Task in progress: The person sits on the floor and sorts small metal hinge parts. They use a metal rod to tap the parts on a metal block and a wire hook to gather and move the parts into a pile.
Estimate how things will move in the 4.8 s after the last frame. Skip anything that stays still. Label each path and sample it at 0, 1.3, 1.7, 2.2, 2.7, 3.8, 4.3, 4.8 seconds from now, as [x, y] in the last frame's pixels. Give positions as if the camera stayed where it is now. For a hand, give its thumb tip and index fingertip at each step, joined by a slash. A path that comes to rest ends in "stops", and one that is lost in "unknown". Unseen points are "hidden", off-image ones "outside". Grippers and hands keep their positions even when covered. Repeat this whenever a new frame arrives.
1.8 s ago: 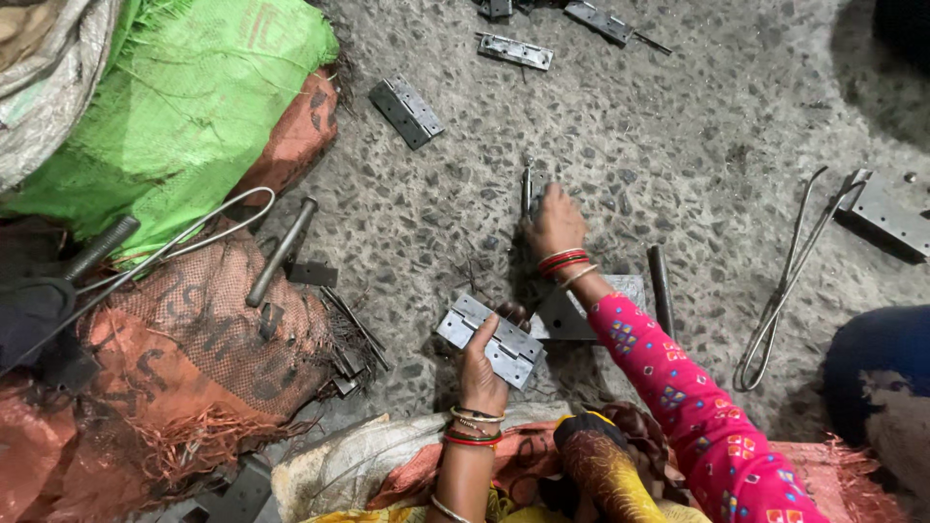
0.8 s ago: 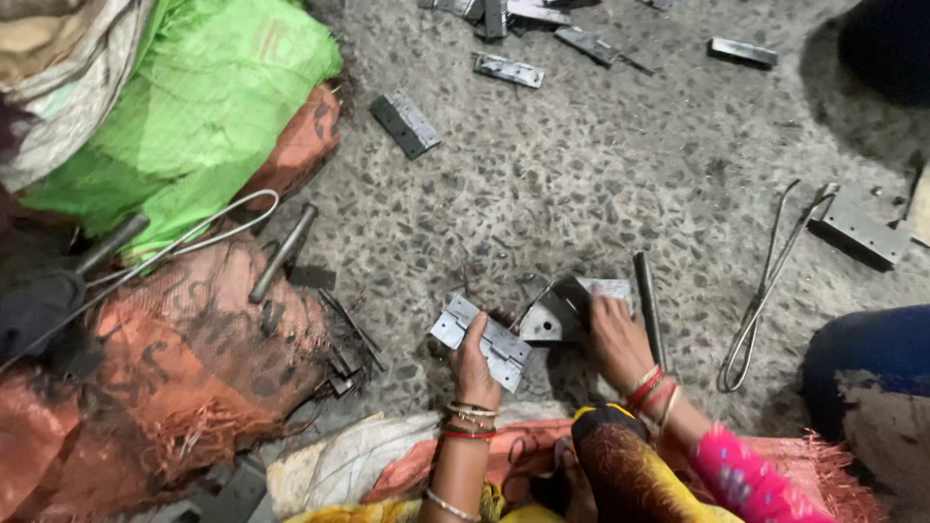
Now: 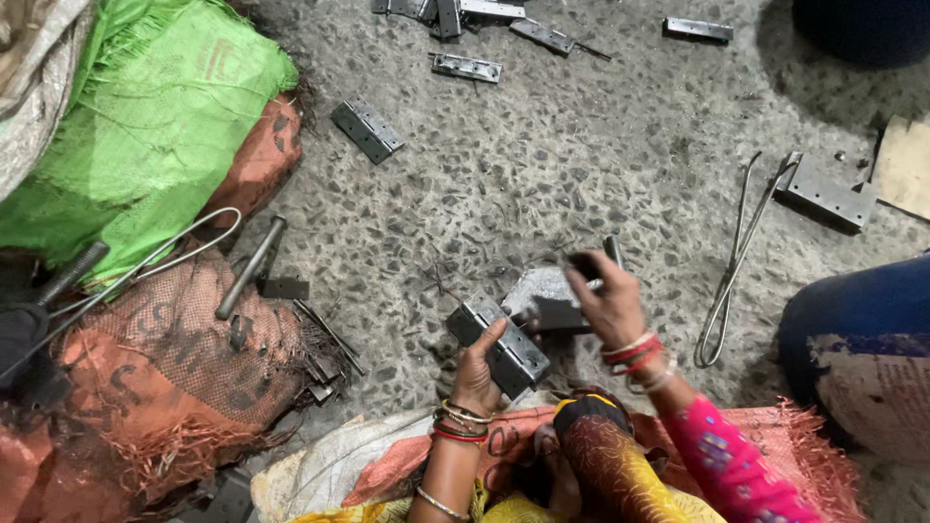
metal rod: [615, 259] [808, 175] [780, 204] [701, 228] [668, 245] [614, 283] stops
small stack of steel hinges: [498, 346] [560, 281] [564, 280] [564, 278] [562, 275] [544, 278] [684, 280] hidden
left hand: [501, 323]/[512, 321] [575, 277]/[563, 261] [576, 282]/[566, 261] [576, 280]/[565, 261] [575, 274]/[565, 257] [570, 275]/[559, 274] [630, 296]/[652, 275] [506, 352]/[503, 332]
right hand: [567, 274]/[571, 257] [750, 300]/[715, 296] [774, 312]/[741, 310] [716, 317]/[699, 315] [704, 325]/[687, 325] [644, 323]/[660, 307] [723, 326]/[695, 314] [731, 292]/[767, 276]

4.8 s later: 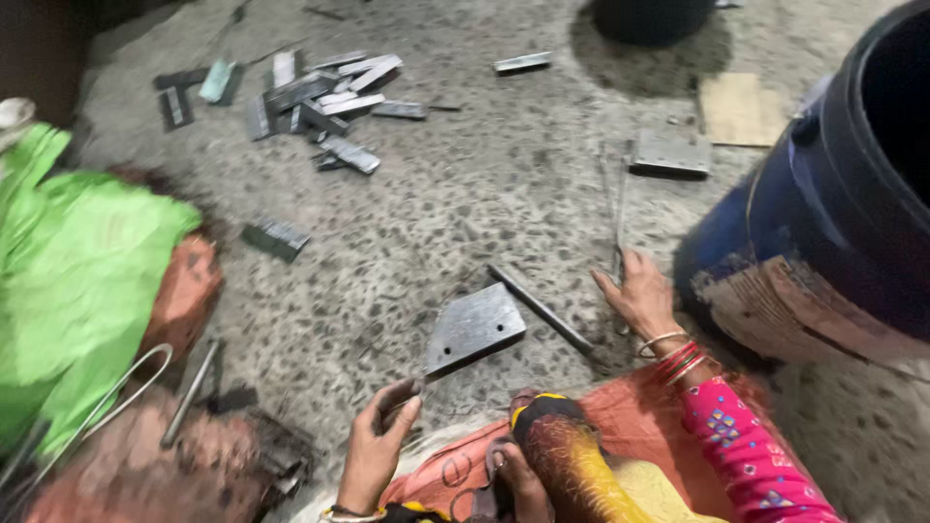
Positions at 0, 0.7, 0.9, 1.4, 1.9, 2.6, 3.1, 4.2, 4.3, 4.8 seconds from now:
bent wire hook: [618, 232] [605, 222] [600, 215] [590, 228] [446, 226] [246, 144] [293, 149] [319, 269] [322, 282] [368, 156]
narrow folded steel hinge: [331, 160] [331, 160] [331, 160] [331, 160] [331, 160] hidden hidden [333, 197] [337, 226] [313, 305]
left hand: [412, 403]/[411, 385] [413, 388]/[410, 379] [413, 389]/[409, 380] [412, 391]/[407, 383] [407, 390]/[404, 383] [389, 391]/[394, 388] [394, 396]/[407, 402] [384, 393]/[394, 391] stops
right hand: [593, 272]/[617, 247] [603, 289]/[630, 290] [607, 277]/[625, 277] [572, 285]/[587, 262] [491, 302]/[487, 279] [294, 164]/[262, 150] [320, 147]/[287, 134] [415, 304]/[377, 270] [423, 314]/[379, 290] [409, 214]/[392, 182]

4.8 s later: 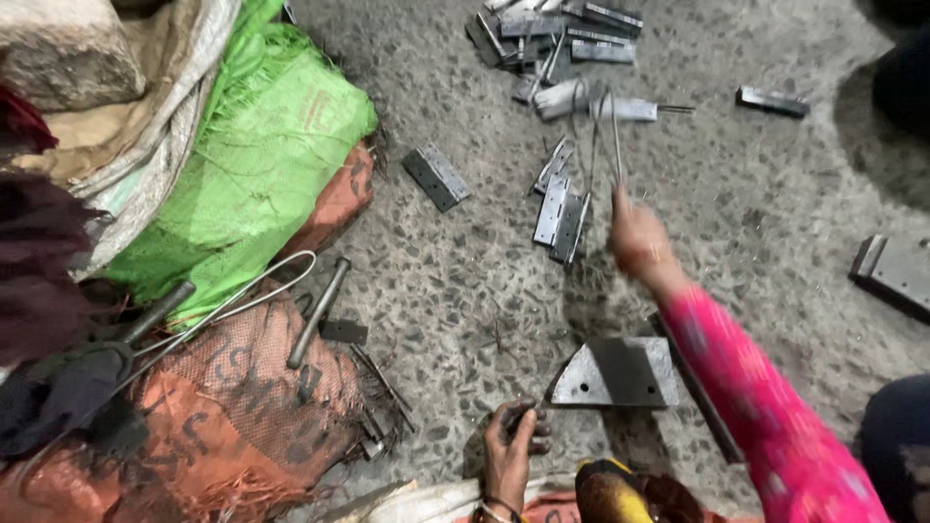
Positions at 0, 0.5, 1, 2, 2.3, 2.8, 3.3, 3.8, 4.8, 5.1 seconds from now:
bent wire hook: [606, 138] [690, 173] [631, 151] [607, 147] [679, 203] [659, 288] [823, 150] [699, 127] [681, 268] [507, 129]
steel hinge with protruding pin: [628, 109] [666, 146] [537, 248] stops
open shiny steel hinge: hidden hidden hidden [635, 143] [635, 143] [641, 222] [610, 268] stops
right hand: [620, 221]/[620, 179] [714, 257]/[727, 204] [651, 252]/[652, 204] [624, 241]/[632, 197] [721, 311]/[715, 253] [717, 384]/[707, 330] [804, 222]/[830, 184] [709, 227]/[718, 180] [740, 394]/[726, 331] [559, 221]/[543, 174]

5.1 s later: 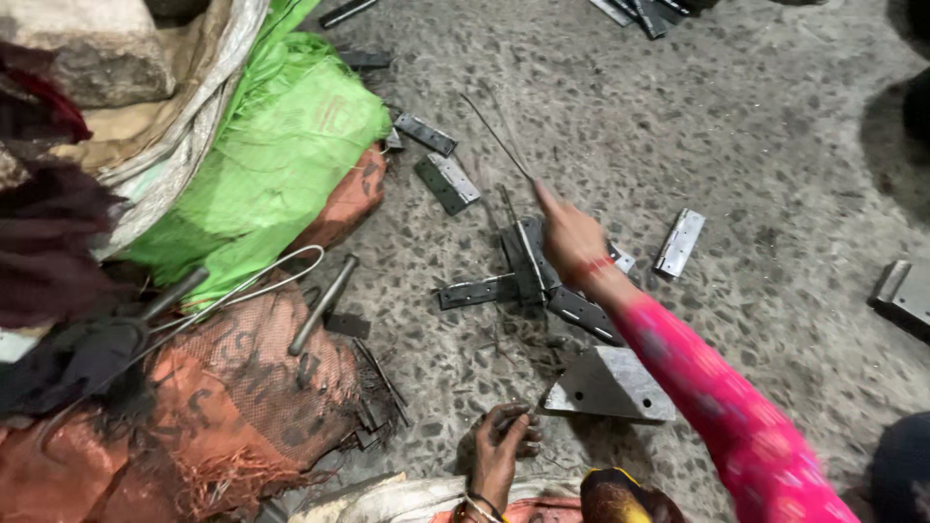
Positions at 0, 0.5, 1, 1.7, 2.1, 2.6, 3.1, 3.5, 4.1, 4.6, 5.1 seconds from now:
bent wire hook: [504, 138] [503, 255] [600, 256] [713, 299] [803, 306] [791, 321] stops
shiny folded steel hinge: [679, 243] [679, 243] [679, 243] [685, 263] [713, 309] [718, 317] outside outside hidden hidden hidden
open grey steel hinge: [448, 183] [461, 238] [488, 301] stops
left hand: [522, 415]/[525, 408] [523, 411]/[527, 405] [522, 407]/[526, 403] [528, 405]/[530, 396] [536, 406]/[538, 400] [539, 406]/[540, 400] [529, 401]/[530, 392] [571, 408]/[568, 400] [535, 403]/[531, 395] [523, 396]/[527, 389] [528, 395]/[531, 388]
right hand: [554, 227]/[539, 181] [578, 353]/[538, 298] [648, 350]/[627, 297] [753, 413]/[750, 351] [783, 399]/[811, 354] [710, 335]/[742, 310] outside outside outside [604, 306]/[608, 288] [592, 314]/[590, 303]

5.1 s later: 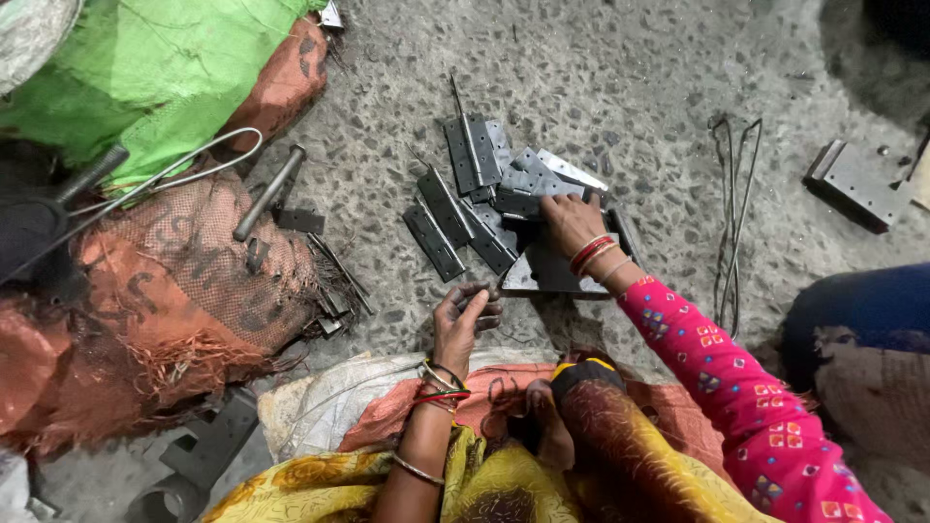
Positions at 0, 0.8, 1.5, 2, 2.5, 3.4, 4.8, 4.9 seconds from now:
open shiny steel hinge: [571, 171] [571, 171] [571, 171] [571, 171] [571, 171] [555, 188] hidden hidden
two-tone steel hinge: hidden hidden hidden [428, 33] [417, 62] stops
left hand: [483, 293]/[486, 287] [458, 290]/[468, 282] [457, 294]/[462, 285] [462, 296]/[461, 287] [460, 300]/[464, 294] [466, 293]/[482, 291] [461, 293]/[460, 287] [462, 294]/[459, 287]
right hand: [549, 216]/[548, 205] [543, 203]/[543, 186] [538, 191]/[543, 168] [531, 202]/[544, 190] [567, 262]/[554, 242] [573, 192]/[579, 179] [495, 183]/[503, 183] [482, 163]/[503, 153]

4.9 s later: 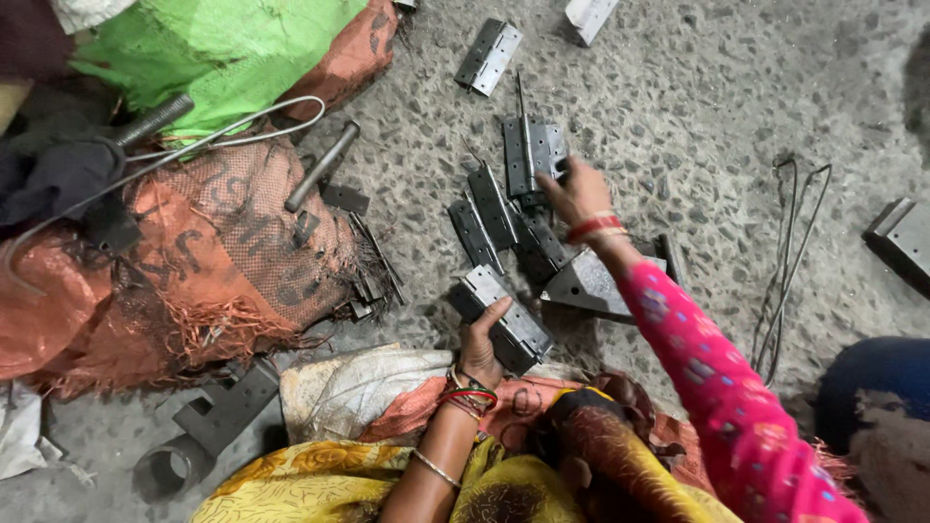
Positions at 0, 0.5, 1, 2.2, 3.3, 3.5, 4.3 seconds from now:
metal rod: [673, 264] [673, 264] [673, 264] [673, 264] [722, 302] [705, 302] [786, 276]
thick stack of steel hinges: [500, 318] [499, 315] [491, 317] [507, 317] [630, 278] [650, 274] [639, 273]
steel hinge with protruding pin: [527, 155] [541, 218] [488, 311] [499, 311] hidden hidden hidden
narrow folded steel hinge: [474, 234] [474, 234] [469, 228] [533, 291] hidden hidden hidden
open steel hinge with short pin: [590, 15] [614, 46] stops
left hand: [504, 303]/[499, 294] [483, 295]/[502, 291] [494, 304]/[490, 298] [503, 311]/[512, 307] [661, 296]/[634, 252] [664, 293]/[644, 251] [656, 289]/[638, 251]
right hand: [540, 175]/[562, 168] [564, 241]/[551, 230] [473, 254]/[493, 240] [537, 320]/[542, 297] [690, 319]/[704, 311] [687, 344]/[707, 342] [754, 322]/[753, 300]

